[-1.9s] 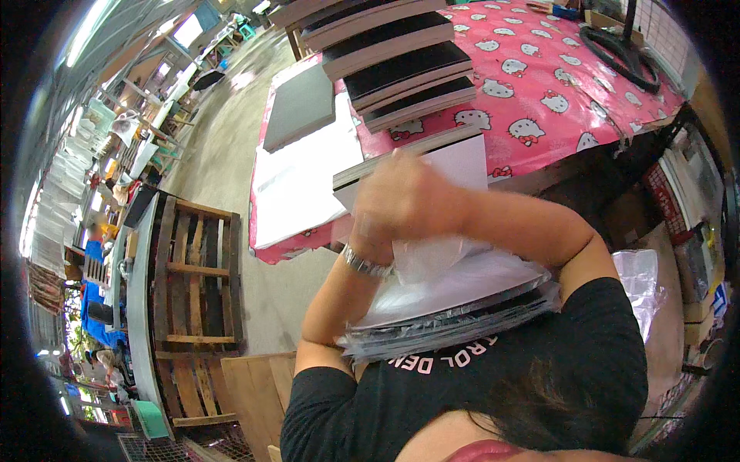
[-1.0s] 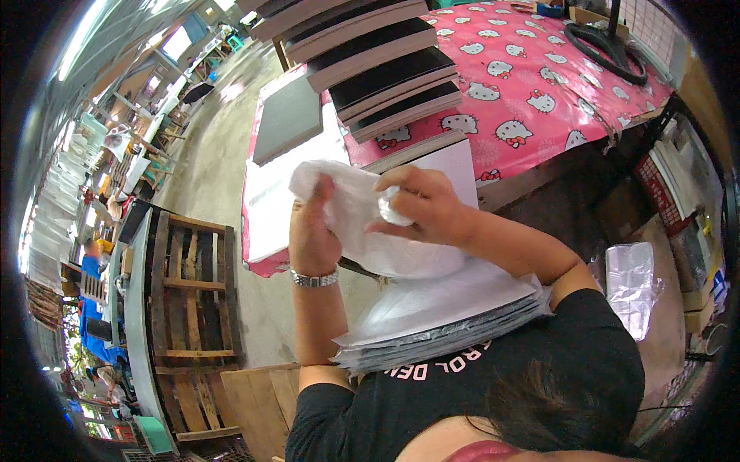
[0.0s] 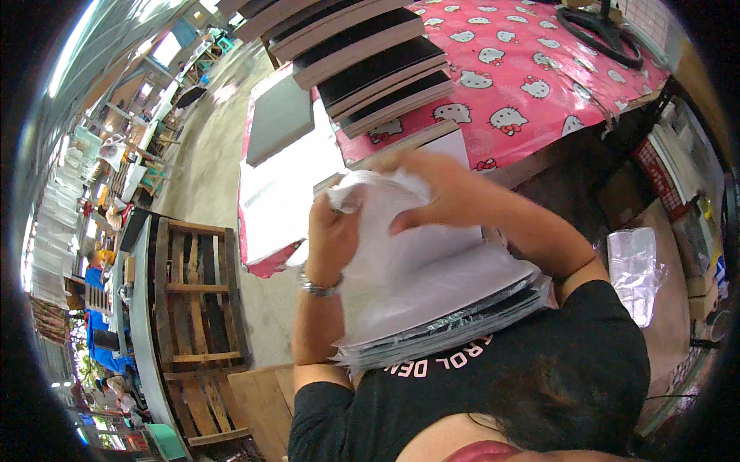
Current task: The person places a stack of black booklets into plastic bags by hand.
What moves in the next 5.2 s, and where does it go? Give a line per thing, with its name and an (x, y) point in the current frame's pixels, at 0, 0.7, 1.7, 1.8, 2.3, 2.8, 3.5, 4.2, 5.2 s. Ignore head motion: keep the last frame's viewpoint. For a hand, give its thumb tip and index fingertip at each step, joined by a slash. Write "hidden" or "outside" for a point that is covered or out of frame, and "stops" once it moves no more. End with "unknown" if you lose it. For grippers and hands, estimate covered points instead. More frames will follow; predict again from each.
bunch of clear plastic bags: (372, 231) (391, 227) (372, 287) (345, 306) (335, 304) (379, 299) (365, 274) (323, 287) (333, 258)
black and white booklet: (445, 150) (445, 150) (445, 150) (445, 150) (445, 150) (445, 150) (445, 150) (443, 275) (451, 290)
clear plastic bag: hidden hidden (410, 267) (396, 293) (395, 267) (434, 237) (409, 208) (442, 276) (450, 292)
left hand: (349, 193)/(354, 189) (365, 195)/(361, 185) (356, 299)/(349, 288) (341, 316)/(342, 307) (333, 320)/(341, 308) (371, 306)/(369, 298) (302, 247)/(310, 225) (344, 287)/(337, 296) (325, 261)/(316, 238)
right hand: (394, 191)/(392, 167) (390, 186)/(397, 185) (460, 255)/(451, 255) (461, 266)/(456, 263) (479, 204)/(481, 210) (488, 157)/(475, 160) (475, 164)/(466, 148) (511, 236)/(500, 225) (419, 249)/(409, 225)

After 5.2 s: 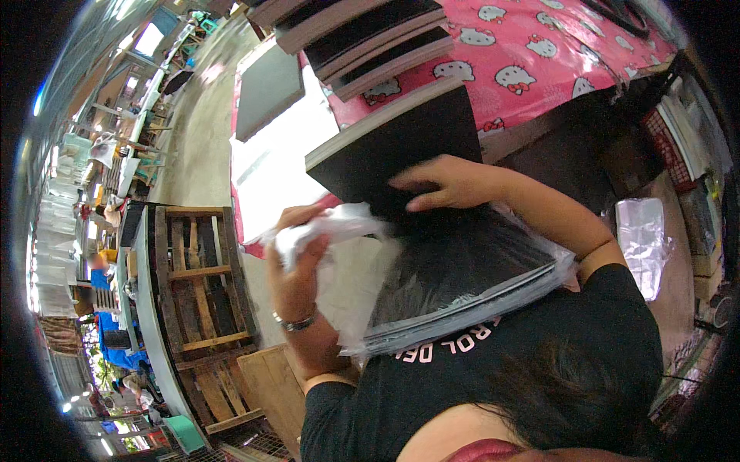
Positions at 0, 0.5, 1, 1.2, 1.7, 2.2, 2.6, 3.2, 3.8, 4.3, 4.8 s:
bunch of clear plastic bags: (330, 237) (358, 219) (360, 220) (362, 218) (316, 293) (354, 297) (340, 276) (360, 221) (339, 256) (315, 268) (292, 280)
black and white booklet: (399, 156) (399, 156) (399, 156) (399, 156) (399, 156) (399, 156) (399, 156) (399, 156) (427, 240) (420, 225) (449, 264)
clear plastic bag: hidden hidden hidden hidden (372, 265) (435, 223) (414, 240) (399, 157) (433, 235) (420, 221) (449, 264)
left hand: (320, 241)/(309, 216) (347, 192)/(337, 203) (329, 194)/(314, 199) (335, 199)/(321, 199) (281, 287)/(298, 276) (345, 313)/(361, 270) (306, 284)/(326, 264) (312, 189)/(302, 180) (356, 256)/(352, 259) (371, 258)/(372, 256) (267, 266)/(256, 249)
right hand: (422, 219)/(410, 193) (366, 185)/(363, 174) (350, 170)/(353, 163) (345, 171)/(347, 166) (416, 204)/(425, 215) (492, 151)/(483, 153) (481, 172)/(478, 173) (473, 117)/(455, 82) (510, 189)/(497, 181) (499, 194)/(500, 193) (467, 234)/(461, 228)

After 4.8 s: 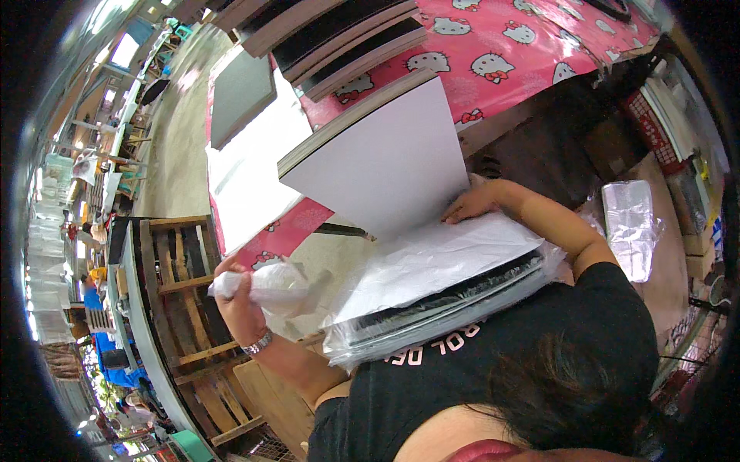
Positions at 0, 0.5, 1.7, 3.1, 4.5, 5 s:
bunch of clear plastic bags: (275, 289) (319, 237) (284, 266) (312, 243) (288, 283) (312, 244)
black and white booklet: (387, 167) (387, 167) (387, 167) (387, 167) (440, 276) (433, 270)
clear plastic bag: hidden hidden (343, 275) (373, 180) (440, 279) (433, 274)
left hand: (249, 277)/(237, 260) (306, 219)/(297, 196) (279, 317)/(293, 297) (285, 201)/(280, 196) (253, 276)/(245, 266) (288, 219)/(276, 187)
right hand: (450, 228)/(444, 222) (338, 212)/(308, 169) (433, 218)/(428, 216) (450, 117)/(434, 83) (458, 240)/(442, 242) (318, 215)/(279, 159)

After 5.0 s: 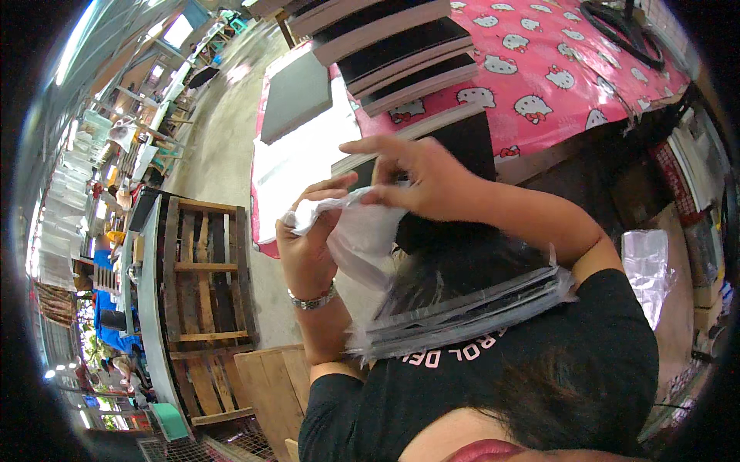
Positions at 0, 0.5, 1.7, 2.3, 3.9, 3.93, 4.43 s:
bunch of clear plastic bags: (361, 237) (367, 223) (350, 248) (350, 268) hidden hidden hidden
black and white booklet: (457, 144) (457, 144) (457, 144) (457, 144) (435, 244) (435, 243) (434, 257)
clear plastic bag: hidden hidden (426, 232) (430, 210) (430, 244) (431, 243) (433, 258)
left hand: (344, 210)/(338, 180) (346, 191)/(336, 190) (353, 289)/(361, 273) (346, 264)/(350, 249) (385, 263)/(383, 264) (387, 265)/(385, 265) (331, 270)/(331, 265)
right hand: (371, 212)/(346, 157) (373, 177)/(379, 172) (494, 189)/(487, 195) (486, 159)/(482, 168) (509, 223)/(502, 222) (509, 225)/(502, 225) (490, 230)/(475, 240)

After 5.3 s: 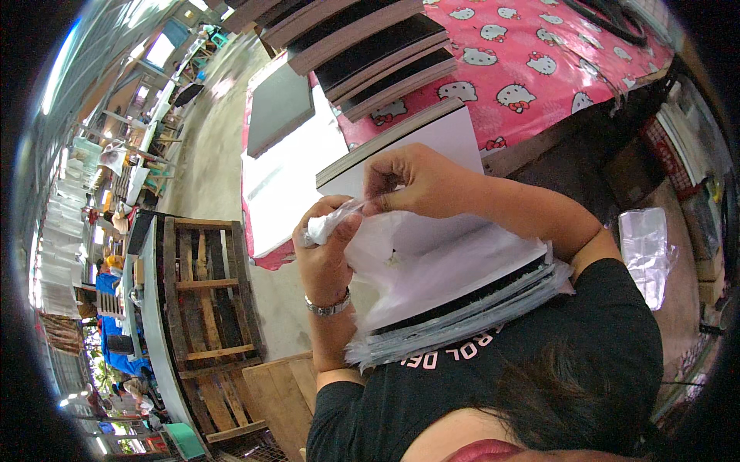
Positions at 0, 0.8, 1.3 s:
bunch of clear plastic bags: (370, 237) (339, 246) (334, 284)
clear plastic bag: hidden (409, 234) (397, 245)
left hand: (354, 215)/(349, 206) (331, 283)/(337, 279) (343, 302)/(353, 285)
right hand: (371, 210)/(367, 198) (452, 192)/(441, 203) (485, 206)/(478, 210)

